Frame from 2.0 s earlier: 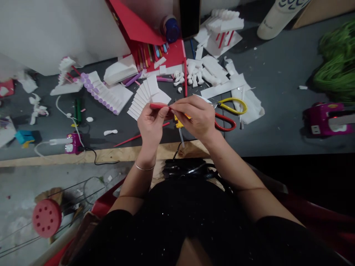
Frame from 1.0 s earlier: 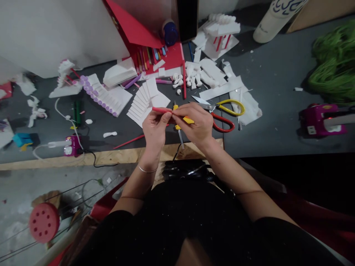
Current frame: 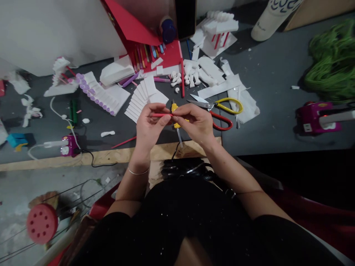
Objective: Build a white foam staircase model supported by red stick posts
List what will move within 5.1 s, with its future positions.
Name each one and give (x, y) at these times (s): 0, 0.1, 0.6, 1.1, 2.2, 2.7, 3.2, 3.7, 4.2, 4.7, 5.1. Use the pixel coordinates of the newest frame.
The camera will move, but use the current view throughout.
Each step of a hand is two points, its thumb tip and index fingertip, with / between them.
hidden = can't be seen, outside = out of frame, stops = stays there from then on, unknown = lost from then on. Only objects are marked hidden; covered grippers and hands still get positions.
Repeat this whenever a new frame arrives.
short red stick: (161, 115) (163, 116) (161, 114) (163, 113) (175, 112) (172, 112) (174, 110) (162, 88) (158, 91) stops
left hand: (175, 117)/(167, 110) (174, 119)/(170, 114) (173, 119)/(169, 118) (174, 121)/(170, 122) (179, 121)/(176, 127) (174, 115)/(173, 124) (175, 119)/(172, 119) (155, 97)/(144, 80) (155, 94)/(146, 82) stops
right hand: (172, 118)/(172, 117) (173, 118)/(171, 118) (174, 119)/(171, 120) (172, 121)/(174, 125) (170, 117)/(170, 116) (169, 114)/(167, 115) (167, 115)/(168, 116) (161, 94)/(157, 93) (156, 96)/(156, 96) stops

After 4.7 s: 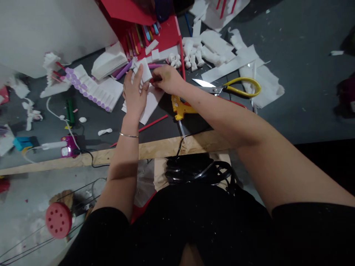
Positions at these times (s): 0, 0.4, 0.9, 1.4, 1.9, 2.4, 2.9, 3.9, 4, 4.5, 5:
short red stick: (155, 79) (156, 78) (156, 78) (166, 64) (155, 91) (152, 98) (149, 95) (152, 95) (152, 95) (151, 95) (149, 93)
yellow hot glue gun: (180, 108) (180, 108) (180, 108) (180, 108) (180, 108) (179, 106) (193, 121) (186, 122) (186, 122) (185, 121) (202, 104)
left hand: (152, 84)/(141, 69) (152, 84)/(142, 68) (151, 84)/(143, 69) (148, 76)/(138, 65) (158, 87)/(153, 93) (154, 90)/(150, 100) (148, 84)/(144, 95) (155, 84)/(146, 94) (156, 84)/(147, 95) (153, 84)/(144, 95) (148, 81)/(144, 94)
right hand: (151, 88)/(154, 85) (153, 87)/(154, 83) (153, 86)/(154, 83) (160, 71)/(164, 60) (179, 99)/(176, 95) (190, 116)/(185, 106) (183, 129)/(190, 125) (176, 127)/(191, 127) (176, 125)/(192, 127) (183, 119)/(194, 128) (183, 116)/(189, 114)

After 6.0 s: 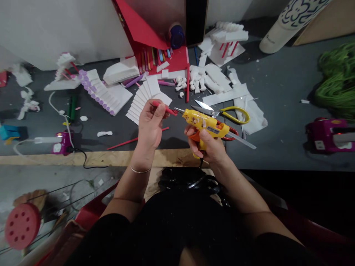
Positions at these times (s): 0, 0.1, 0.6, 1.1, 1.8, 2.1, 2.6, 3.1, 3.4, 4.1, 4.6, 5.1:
short red stick: (165, 108) (165, 108) (162, 107) (163, 110) (164, 111) (165, 112) (163, 110) (142, 102) (152, 107) (165, 115) (167, 117) (175, 111)
yellow hot glue gun: (204, 126) (204, 126) (203, 128) (207, 126) (204, 129) (204, 130) (207, 130) (202, 110) (184, 116) (183, 122) stops
left hand: (164, 102)/(160, 109) (165, 101)/(159, 108) (166, 99)/(158, 110) (165, 105)/(159, 110) (168, 106)/(158, 113) (168, 107)/(160, 114) (166, 105)/(157, 112) (143, 98)/(138, 105) (154, 106)/(147, 108) (167, 116)/(167, 114) (169, 118)/(166, 116) (174, 110)/(172, 116)
right hand: (200, 130)/(187, 136) (200, 131)/(187, 137) (196, 134)/(184, 139) (204, 134)/(190, 138) (200, 137)/(187, 140) (198, 138)/(187, 141) (202, 138)/(190, 140) (187, 123)/(193, 117) (187, 128)/(183, 116) (234, 108)/(234, 115) (244, 88)/(242, 91) (177, 110)/(175, 108)

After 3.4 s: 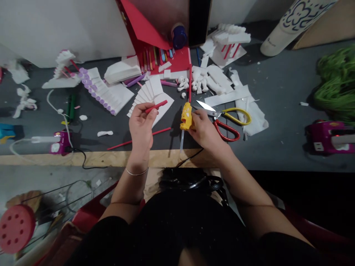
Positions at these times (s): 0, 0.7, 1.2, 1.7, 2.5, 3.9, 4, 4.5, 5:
short red stick: (156, 106) (169, 115) (171, 117) (179, 111) (198, 114) (196, 115) (193, 115) (187, 121) (188, 120)
small pink scrap: (77, 107) (77, 107) (77, 107) (77, 107) (77, 107) (93, 103) (94, 102) (182, 116) (186, 115)
left hand: (159, 106)/(151, 108) (171, 116)/(170, 114) (173, 118)/(170, 116) (178, 110)/(176, 117) (141, 123)/(140, 125) (90, 99)/(83, 107) (99, 102)/(95, 106) (187, 115)/(179, 118) (190, 116)/(183, 119)
right hand: (189, 129)/(186, 117) (237, 109)/(236, 117) (247, 90)/(244, 93) (181, 110)/(178, 109) (192, 119)/(193, 114) (192, 121)/(195, 118) (190, 120)/(191, 119) (185, 127)/(185, 126) (185, 125)/(187, 126)

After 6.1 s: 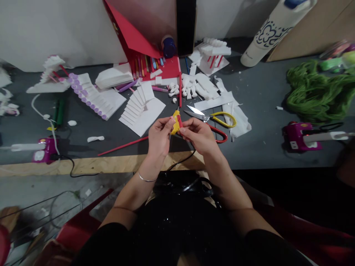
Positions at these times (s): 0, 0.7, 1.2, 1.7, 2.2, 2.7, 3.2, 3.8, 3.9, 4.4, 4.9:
short red stick: (180, 122) (178, 123) (186, 117) (186, 118) (192, 118) (193, 119) (194, 120) (191, 119) (191, 119) (194, 122) (195, 124)
small pink scrap: (173, 118) (174, 120) (172, 114) (171, 109) (169, 104) stops
left hand: (177, 117)/(170, 122) (179, 121)/(172, 124) (171, 115)/(172, 114) (187, 117)/(185, 111) (192, 120)/(187, 123) (182, 111)/(179, 124) (188, 121)/(185, 123) (188, 132)/(184, 117) (189, 130)/(185, 118) (176, 117)/(184, 123) (190, 132)/(182, 130)
right hand: (178, 129)/(181, 129) (176, 130)/(181, 131) (184, 121)/(186, 122) (185, 119)/(186, 123) (193, 121)/(191, 120) (195, 122)/(191, 120) (192, 124)/(191, 119) (196, 114)/(191, 118) (195, 115)/(191, 118) (196, 115)/(196, 122) (195, 119)/(197, 127)

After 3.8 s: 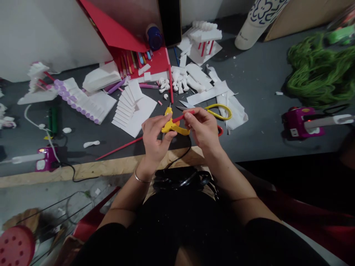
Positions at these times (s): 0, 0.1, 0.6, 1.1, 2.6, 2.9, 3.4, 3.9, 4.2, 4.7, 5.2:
short red stick: (181, 117) (181, 118) (183, 121) (185, 123) (154, 119) (154, 98) (150, 98) (153, 98) (162, 109) (165, 112) (162, 109)
left hand: (177, 133)/(174, 116) (179, 130)/(175, 117) (164, 118)/(176, 122) (180, 132)/(174, 129) (155, 120)/(149, 111) (133, 107)/(123, 97) (139, 103)/(134, 93) (135, 99)/(135, 103) (165, 113)/(164, 109) (165, 114)/(163, 114) (165, 106)/(163, 113)
right hand: (184, 114)/(182, 116) (183, 115)/(182, 117) (183, 115)/(187, 120) (182, 119)/(189, 125) (156, 120)/(159, 119) (154, 103)/(154, 101) (152, 102)/(147, 102) (154, 103)/(152, 101) (164, 114)/(163, 113) (211, 124)/(205, 117) (209, 122)/(208, 112)

